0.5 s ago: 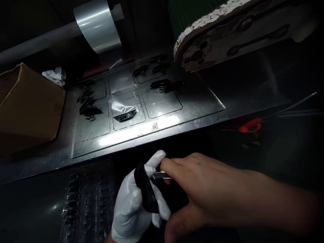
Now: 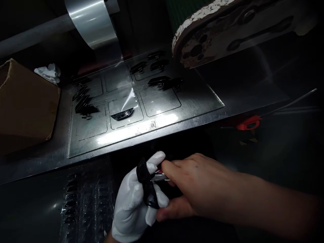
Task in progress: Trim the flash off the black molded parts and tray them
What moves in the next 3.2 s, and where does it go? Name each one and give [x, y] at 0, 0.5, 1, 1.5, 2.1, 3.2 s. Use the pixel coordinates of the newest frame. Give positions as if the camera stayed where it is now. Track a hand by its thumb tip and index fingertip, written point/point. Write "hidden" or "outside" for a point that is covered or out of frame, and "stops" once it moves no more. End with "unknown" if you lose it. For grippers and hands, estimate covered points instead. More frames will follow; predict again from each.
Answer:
cream utility knife: [162, 178] [162, 175] [162, 176] [174, 168] [167, 161] hidden
black molded part: [147, 184] [148, 185] [147, 181] [150, 175] [161, 180] [137, 174]
left hand: [139, 180]/[154, 163] [138, 182]/[155, 164] [140, 177]/[154, 159] [144, 172]/[157, 157] [162, 180]/[172, 170] [129, 173]/[135, 161]
right hand: [156, 222]/[173, 184] [156, 224]/[169, 180] [155, 213]/[172, 178] [174, 190]/[173, 173] [178, 164]/[164, 154] unknown

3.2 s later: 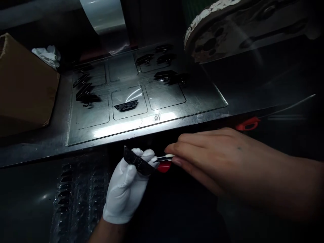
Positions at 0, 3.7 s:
black molded part: [140, 163] [153, 150]
red air blow gun: [248, 124] [296, 147]
left hand: [133, 163]/[139, 151] [156, 149]/[155, 146]

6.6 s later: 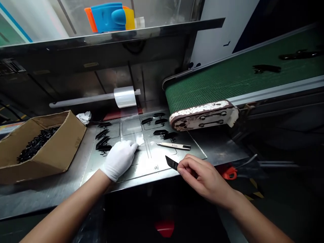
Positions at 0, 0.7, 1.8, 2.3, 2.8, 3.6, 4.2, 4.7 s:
cream utility knife: [174, 146] [174, 146] [169, 146] [131, 163] [143, 158] [161, 152] [169, 152] [169, 152]
black molded part: [173, 164] [130, 160] stops
black molded part: hidden [138, 171] [131, 171] [131, 171] [131, 171] [135, 173] [122, 204] [101, 230]
clear protective film strip: [132, 130] [133, 141] [131, 138] stops
left hand: [134, 150]/[137, 150] [133, 190]/[139, 174] [112, 168]/[114, 159] [120, 164]/[121, 164] [121, 167]/[123, 161] [130, 176]/[136, 175] [121, 204]/[122, 194] [93, 223]/[97, 208]
right hand: [181, 170]/[182, 175] [134, 159]/[140, 160] [172, 149]/[171, 145] [133, 162]/[133, 161] unknown

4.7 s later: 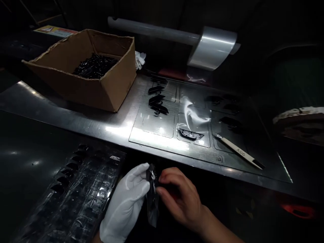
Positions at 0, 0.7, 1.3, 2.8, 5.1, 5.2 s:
black molded part: [152, 189] [140, 172] [101, 194] hidden hidden hidden
black molded part: hidden hidden hidden hidden outside [281, 227]
curved black plastic sprue: hidden hidden hidden hidden outside [307, 240]
left hand: [146, 180]/[146, 166] [144, 174]/[142, 170] [93, 186]/[94, 185] [173, 175]/[188, 171] [294, 197]/[303, 234] [254, 194]/[294, 227]
right hand: [162, 191]/[161, 184] [155, 187]/[146, 173] [132, 200]/[124, 189] [172, 187]/[168, 180] unknown

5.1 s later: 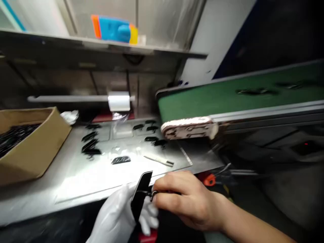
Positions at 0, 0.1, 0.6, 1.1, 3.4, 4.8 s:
cream utility knife: [159, 160] [159, 160] [159, 160] [159, 160] [152, 155] [145, 231]
black molded part: [141, 196] [136, 211] [139, 220] [147, 197] [120, 212] [139, 232]
curved black plastic sprue: [151, 195] [147, 209] [151, 218] [153, 205] hidden hidden
left hand: [135, 187]/[154, 205] [130, 195]/[152, 204] [133, 209]/[147, 203] [129, 206]/[146, 207] [120, 214]/[123, 199] [134, 232]/[143, 214]
right hand: [168, 211]/[155, 210] [158, 222]/[148, 222] [155, 214]/[150, 209] [154, 208]/[150, 206] [156, 158]/[151, 154] outside/[157, 233]

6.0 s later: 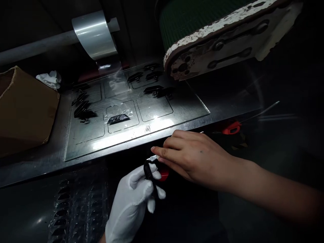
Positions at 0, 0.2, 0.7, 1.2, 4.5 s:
cream utility knife: [156, 158] [156, 158] [146, 165] [148, 171] hidden
black molded part: [150, 178] [150, 179] [141, 183] [127, 174] hidden
left hand: [154, 175]/[159, 168] [151, 175]/[159, 172] [141, 179]/[148, 176] [123, 175]/[125, 162] unknown
right hand: [162, 159]/[152, 151] [162, 157]/[153, 149] [159, 162]/[156, 162] [154, 172]/[148, 167] unknown

